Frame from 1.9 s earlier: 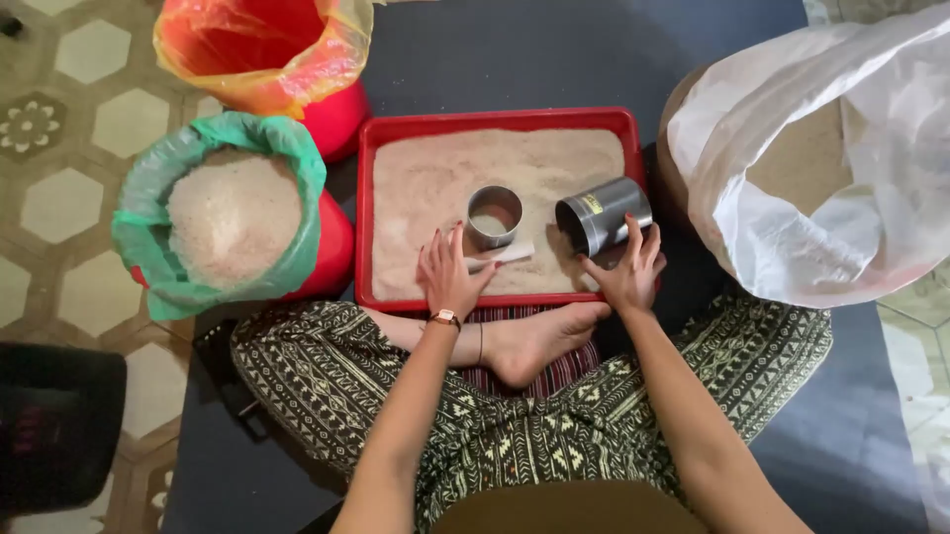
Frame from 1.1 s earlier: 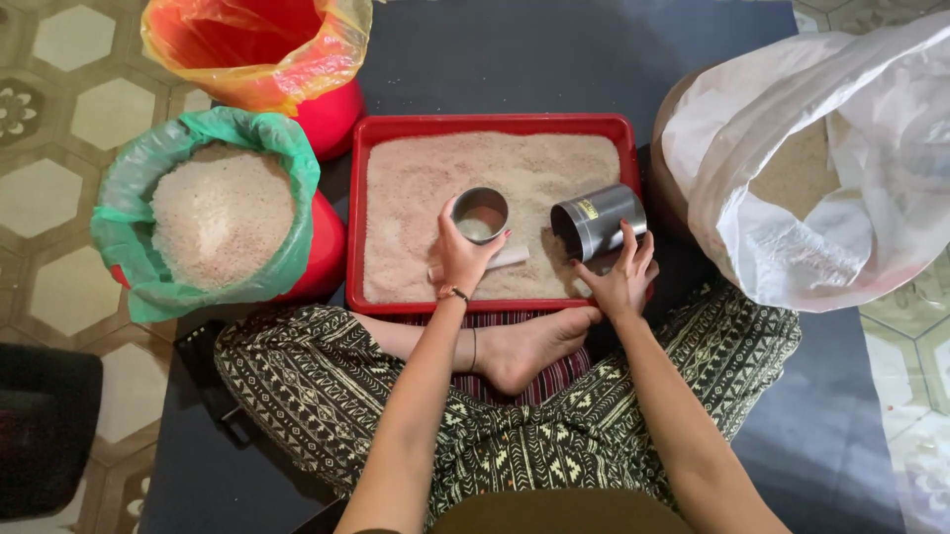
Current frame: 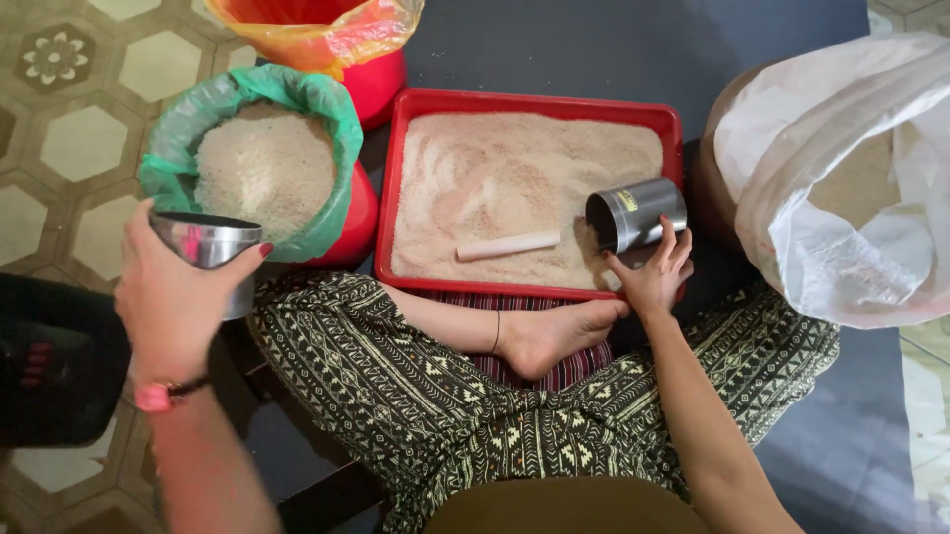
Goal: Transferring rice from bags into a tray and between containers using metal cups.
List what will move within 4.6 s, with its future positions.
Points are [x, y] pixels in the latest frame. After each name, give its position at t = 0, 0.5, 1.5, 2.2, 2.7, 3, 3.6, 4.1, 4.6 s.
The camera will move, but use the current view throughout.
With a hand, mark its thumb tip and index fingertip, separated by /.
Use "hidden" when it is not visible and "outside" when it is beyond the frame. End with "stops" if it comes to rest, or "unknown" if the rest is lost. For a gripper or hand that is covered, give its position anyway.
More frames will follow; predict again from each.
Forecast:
small steel cup: [208, 260] [183, 182] [278, 113] [545, 129] [474, 142] [457, 179] [503, 184] [517, 189] [508, 174]
large steel can with yellow label: [635, 215] [637, 214] [635, 216] [634, 214] [633, 212] [634, 197] [590, 178] [590, 183] [604, 184]
left hand: [261, 254]/[151, 203] [228, 208]/[154, 129] [308, 158]/[302, 51] [519, 142]/[611, 80] [487, 167]/[483, 153] [478, 190]/[471, 192] [499, 180]/[485, 175] [515, 186]/[493, 182] [518, 185]/[518, 182]
right hand: [607, 259]/[666, 218] [608, 259]/[667, 218] [607, 259]/[665, 217] [606, 258]/[665, 216] [603, 256]/[659, 214] [596, 235]/[659, 198] [554, 198]/[622, 171] [555, 206]/[618, 174] [591, 198]/[650, 188]

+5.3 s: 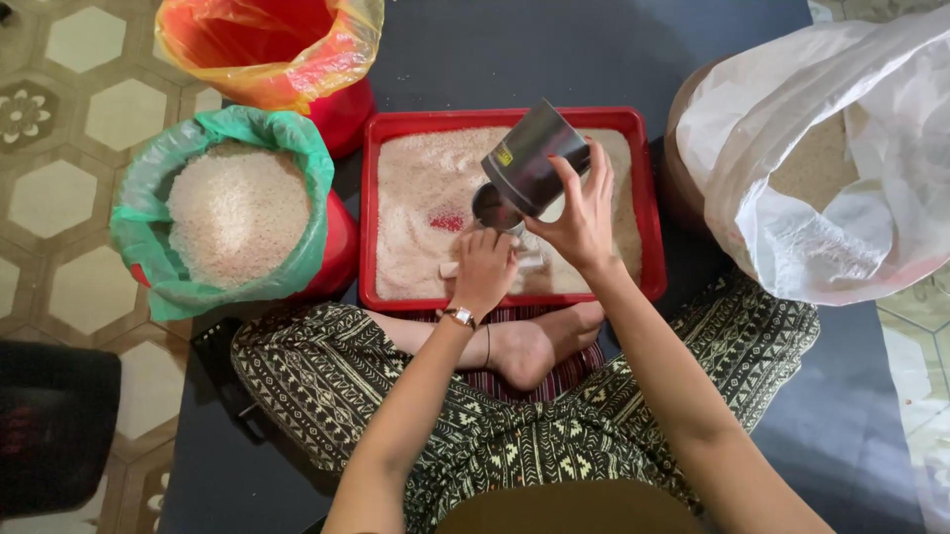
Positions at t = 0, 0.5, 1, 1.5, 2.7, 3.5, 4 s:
small steel cup: [497, 209] [497, 209] [497, 209] [497, 209] [244, 305] [179, 287] [131, 233]
large steel can with yellow label: [536, 159] [577, 175] [603, 213] stops
white leveling stick: [505, 264] [504, 266] [505, 195] [529, 222] [510, 262] stops
left hand: [511, 256]/[509, 242] [510, 272]/[508, 253] [503, 203]/[499, 182] [525, 227]/[526, 214] [292, 290]/[158, 304] [229, 286]/[134, 236] [184, 261]/[150, 192]
right hand: [525, 212]/[551, 156] [547, 220]/[598, 167] [569, 245]/[625, 212] [567, 246]/[625, 209] [643, 237]/[654, 242] [642, 245]/[656, 249] [639, 245]/[652, 249]

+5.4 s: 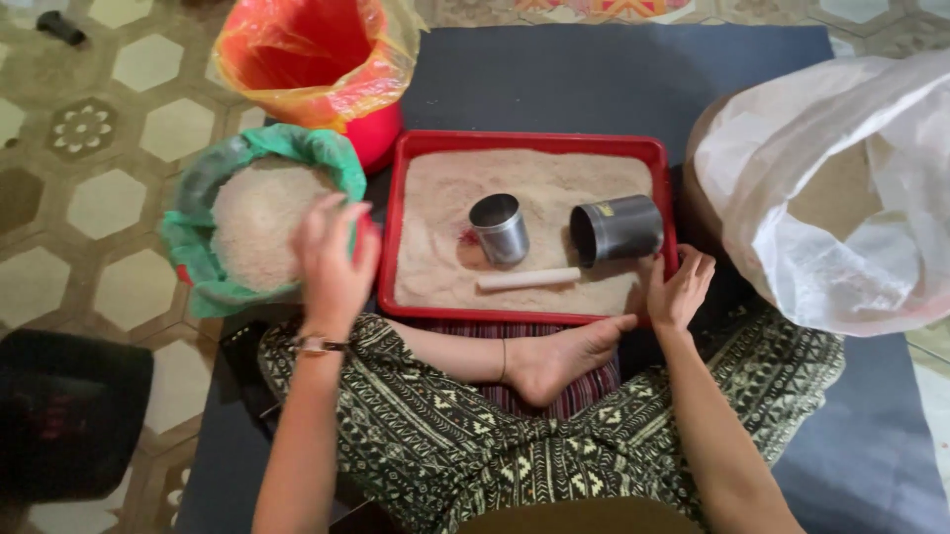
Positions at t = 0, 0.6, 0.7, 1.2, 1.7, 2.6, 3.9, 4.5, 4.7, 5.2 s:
small steel cup: [499, 230] [499, 230] [499, 230] [499, 230] [499, 230] [499, 230] [499, 230] [499, 230] [499, 230] [485, 216]
large steel can with yellow label: [616, 230] [616, 230] [616, 230] [616, 230] [616, 230] [616, 230] [616, 230] [616, 230] [599, 229] [611, 196]
red bucket of rice with green liner: [267, 221] [267, 221] [267, 221] [266, 212] [249, 215] [279, 170] [293, 83] stops
red bucket with yellow liner: [318, 68] [318, 68] [318, 68] [334, 91] [417, 93] [617, 97] [261, 219] [267, 227] stops
left hand: [375, 231]/[370, 206] [312, 234]/[251, 199] [316, 227]/[249, 190] [325, 205]/[252, 165] [321, 223]/[270, 180] [323, 242]/[310, 208] [181, 308]/[129, 309] [284, 292]/[252, 292] [476, 261]/[444, 225] [489, 218]/[481, 215]
right hand: [658, 259]/[679, 249] [430, 162]/[412, 115] [383, 114]/[348, 72] [378, 103]/[370, 96] unknown

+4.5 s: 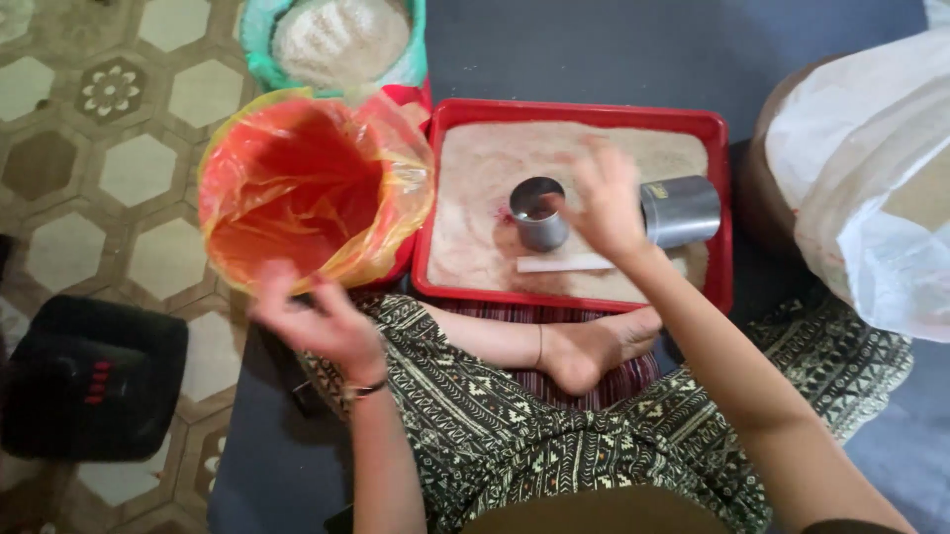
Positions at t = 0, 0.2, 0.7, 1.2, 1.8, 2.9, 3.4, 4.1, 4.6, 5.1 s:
small steel cup: [539, 214] [539, 214] [522, 193] [523, 200] [558, 210] [558, 210] [558, 210] [558, 210] [553, 212] [515, 169]
large steel can with yellow label: [677, 211] [646, 211] [660, 176] [638, 198] [641, 152] [670, 210] stops
white leveling stick: [567, 264] [567, 264] [567, 264] [567, 264] [567, 264] [587, 255] [566, 175] [589, 233] [572, 262] [572, 262]
left hand: [323, 267]/[291, 266] [516, 241]/[485, 202] [526, 195]/[517, 192] [546, 210]/[541, 206] [579, 236]/[584, 221] [567, 261]/[570, 241] [552, 188]/[550, 171] [575, 240]/[574, 227] [557, 242]/[544, 233] [536, 193]/[506, 201]
right hand: [538, 203]/[561, 166] [609, 229]/[660, 181] [610, 194]/[676, 161] [613, 208]/[678, 188] [594, 207]/[658, 149] [633, 244]/[696, 207] stops

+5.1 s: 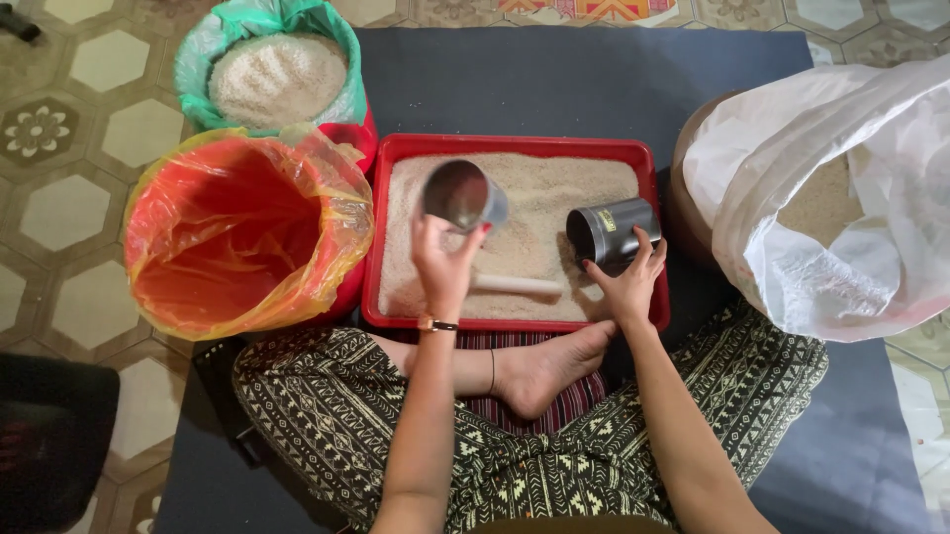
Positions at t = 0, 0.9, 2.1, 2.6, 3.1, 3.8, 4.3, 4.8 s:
small steel cup: [465, 197] [236, 199] [496, 242] [484, 236] [516, 230] [508, 234] stops
large steel can with yellow label: [613, 231] [611, 232] [607, 231] [569, 230] [590, 199] [601, 201] [606, 237] [606, 236]
white leveling stick: [514, 283] [514, 283] [514, 283] [514, 283] [514, 283] [514, 283] [529, 287] [508, 195]
left hand: [486, 219]/[457, 228] [218, 253]/[243, 231] [499, 245]/[491, 244] [467, 241]/[462, 233] [520, 260]/[521, 255] [509, 286]/[504, 274] [509, 292]/[509, 280] [499, 213]/[485, 199]
right hand: [582, 264]/[637, 227] [582, 263]/[637, 227] [570, 259]/[627, 225] [564, 241]/[608, 227] [561, 231]/[625, 195] [564, 240]/[617, 198] [571, 260]/[627, 232] [572, 260]/[626, 233]

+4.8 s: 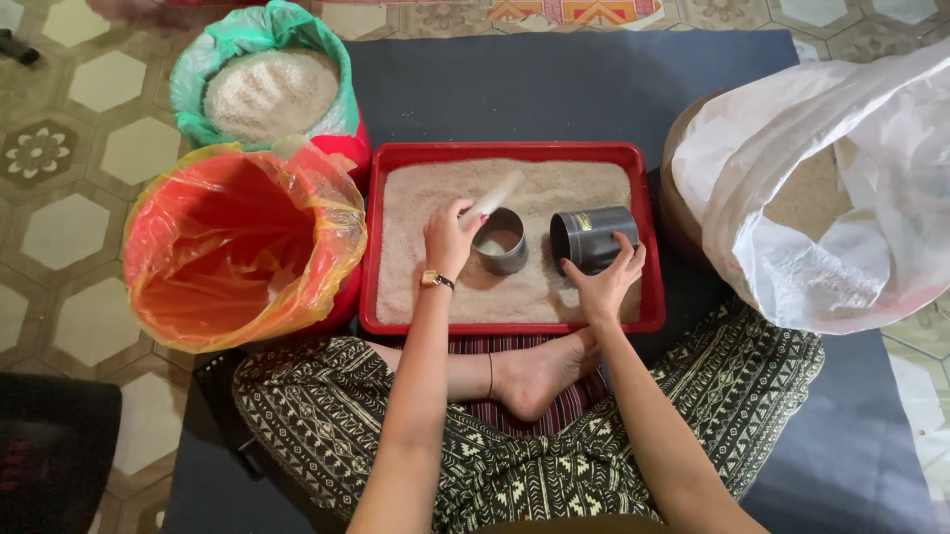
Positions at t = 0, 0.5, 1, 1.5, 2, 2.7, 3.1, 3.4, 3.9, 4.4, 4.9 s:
small steel cup: [500, 240] [500, 240] [490, 240] [385, 172] [216, 219] [464, 207] [473, 237] [506, 237] [489, 231] [506, 243] [507, 244]
large steel can with yellow label: [594, 237] [592, 236] [591, 237] [592, 236] [590, 235] [592, 236] [580, 228] [569, 234] [579, 214] [549, 191] [585, 215]
white leveling stick: [490, 200] [510, 284] [506, 286] [506, 286] [506, 286] [506, 286] [506, 286] [506, 286] [506, 286] [506, 286] [512, 294]
left hand: [488, 217]/[473, 204] [500, 272]/[497, 254] [495, 254]/[491, 251] [376, 213]/[370, 208] [226, 262]/[250, 257] [446, 222]/[450, 224] [487, 252]/[481, 254] [500, 246]/[498, 250] [497, 255]/[499, 252] [502, 288]/[494, 276] [503, 301]/[500, 286]
right hand: [561, 262]/[614, 234] [560, 261]/[613, 233] [559, 261]/[611, 233] [559, 262]/[612, 232] [558, 260]/[610, 231] [557, 263]/[615, 230] [546, 264]/[600, 222] [538, 265]/[594, 223] [551, 243]/[616, 208] [531, 243]/[563, 193] [554, 256]/[597, 212]

